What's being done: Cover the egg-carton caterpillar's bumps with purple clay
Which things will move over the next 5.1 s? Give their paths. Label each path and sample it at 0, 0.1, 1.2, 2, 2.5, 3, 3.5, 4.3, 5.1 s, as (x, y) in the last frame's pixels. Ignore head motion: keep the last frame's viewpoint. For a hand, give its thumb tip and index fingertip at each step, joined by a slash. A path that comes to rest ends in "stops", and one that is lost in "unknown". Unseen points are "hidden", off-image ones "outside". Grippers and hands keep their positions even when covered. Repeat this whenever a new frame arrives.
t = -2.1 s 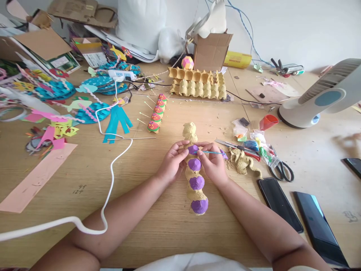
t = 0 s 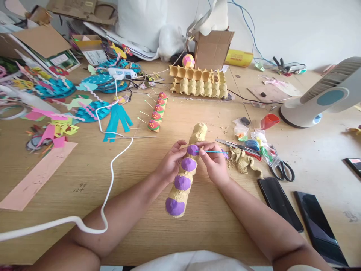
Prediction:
egg-carton strip with purple clay bumps: (187, 168) (187, 168) (188, 164) (195, 163) (194, 164) stops
thin blue sculpting tool: (213, 151) (213, 152) (212, 154) (209, 154) (209, 155) (207, 157) stops
right hand: (200, 150)/(203, 152) (201, 150)/(203, 152) (204, 144)/(201, 148) (198, 147)/(198, 151) (197, 149)/(197, 152) stops

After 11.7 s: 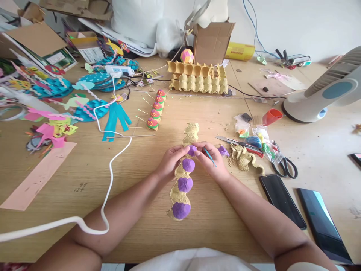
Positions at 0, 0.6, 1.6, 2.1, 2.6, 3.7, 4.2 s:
right hand: (194, 151)/(193, 147) (192, 153)/(193, 149) (196, 154)/(198, 154) (194, 152)/(200, 156) stops

